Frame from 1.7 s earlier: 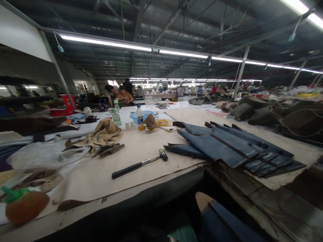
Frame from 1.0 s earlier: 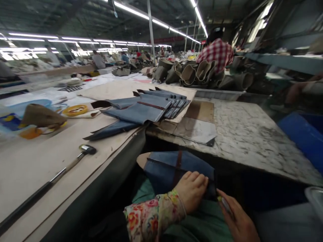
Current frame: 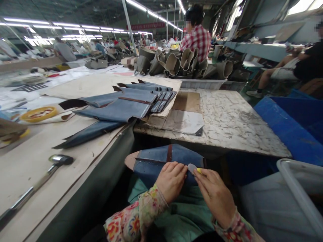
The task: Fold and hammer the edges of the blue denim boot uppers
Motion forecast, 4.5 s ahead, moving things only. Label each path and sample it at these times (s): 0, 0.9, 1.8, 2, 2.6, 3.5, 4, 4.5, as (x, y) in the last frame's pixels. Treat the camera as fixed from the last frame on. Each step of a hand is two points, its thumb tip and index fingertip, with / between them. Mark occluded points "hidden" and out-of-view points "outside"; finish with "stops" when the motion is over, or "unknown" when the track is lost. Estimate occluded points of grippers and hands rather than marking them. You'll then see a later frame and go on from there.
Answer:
small grey and yellow scraper tool: (194, 170) (174, 166) (170, 167) (170, 165) (168, 162) (139, 161) (142, 164) (167, 170)
blue denim boot upper with brown strips: (167, 163) (170, 165) (171, 165) (171, 164) (171, 165) (175, 164) (177, 163) (172, 169)
left hand: (185, 176)/(189, 168) (160, 180)/(165, 168) (163, 173)/(167, 167) (163, 173)/(168, 167) (156, 173)/(160, 166) (133, 171)/(136, 162) (126, 170)/(128, 161) unknown
right hand: (199, 180)/(192, 170) (177, 173)/(173, 166) (175, 172)/(167, 165) (174, 171)/(168, 164) (175, 169)/(167, 163) (143, 165)/(137, 164) (146, 169)/(139, 167) (173, 177)/(165, 172)

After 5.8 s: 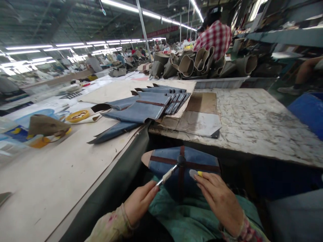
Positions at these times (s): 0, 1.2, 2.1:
black-handled mallet: (159, 184) (180, 178) (184, 180)
small grey and yellow scraper tool: (195, 174) (214, 175) (214, 177)
left hand: (158, 187)/(157, 196) (182, 179)/(179, 189) (183, 184)/(180, 194)
right hand: (201, 185)/(193, 176) (219, 188)/(212, 176) (219, 191)/(213, 178)

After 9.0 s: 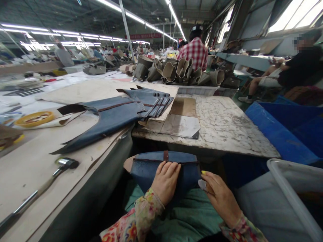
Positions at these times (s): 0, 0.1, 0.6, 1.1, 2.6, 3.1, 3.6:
small grey and yellow scraper tool: (203, 184) (203, 184) (205, 164) (193, 165) (169, 167) (169, 161) (164, 160)
left hand: (176, 175)/(182, 165) (179, 173)/(184, 164) (199, 175)/(198, 165) (185, 171)/(189, 164) (161, 172)/(166, 167) (162, 172)/(166, 166) (153, 172)/(157, 164)
right hand: (208, 187)/(201, 177) (208, 188)/(200, 177) (209, 173)/(205, 161) (196, 174)/(191, 166) (173, 169)/(168, 167) (171, 166)/(166, 161) (169, 167)/(162, 163)

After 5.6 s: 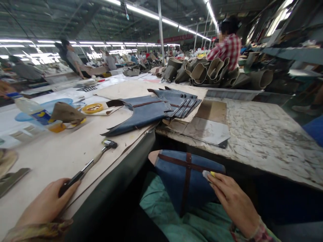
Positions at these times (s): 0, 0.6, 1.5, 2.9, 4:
black-handled mallet: hidden (164, 183) (165, 184) (145, 178) (196, 183)
small grey and yellow scraper tool: (208, 175) (211, 176) (212, 179) (212, 179) (214, 184)
blue denim boot upper with brown strips: (187, 176) (189, 176) (190, 175) (188, 175) (189, 170)
right hand: (213, 187)/(207, 176) (215, 188)/(209, 176) (216, 190)/(210, 178) (216, 194)/(211, 179) (221, 200)/(213, 185)

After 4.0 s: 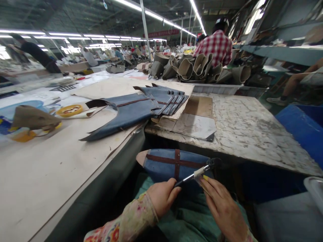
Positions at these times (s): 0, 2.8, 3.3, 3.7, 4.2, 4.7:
black-handled mallet: (184, 181) (44, 186) stops
small grey and yellow scraper tool: (201, 179) hidden hidden hidden (144, 147) (173, 134)
blue denim boot upper with brown strips: (132, 110) (132, 110) (130, 110) (127, 114) (118, 114) (94, 101)
left hand: (179, 190)/(176, 191) (116, 141)/(121, 135) (139, 121)/(138, 114) (122, 115)/(121, 120) (106, 117)/(112, 121) (63, 94)/(65, 85)

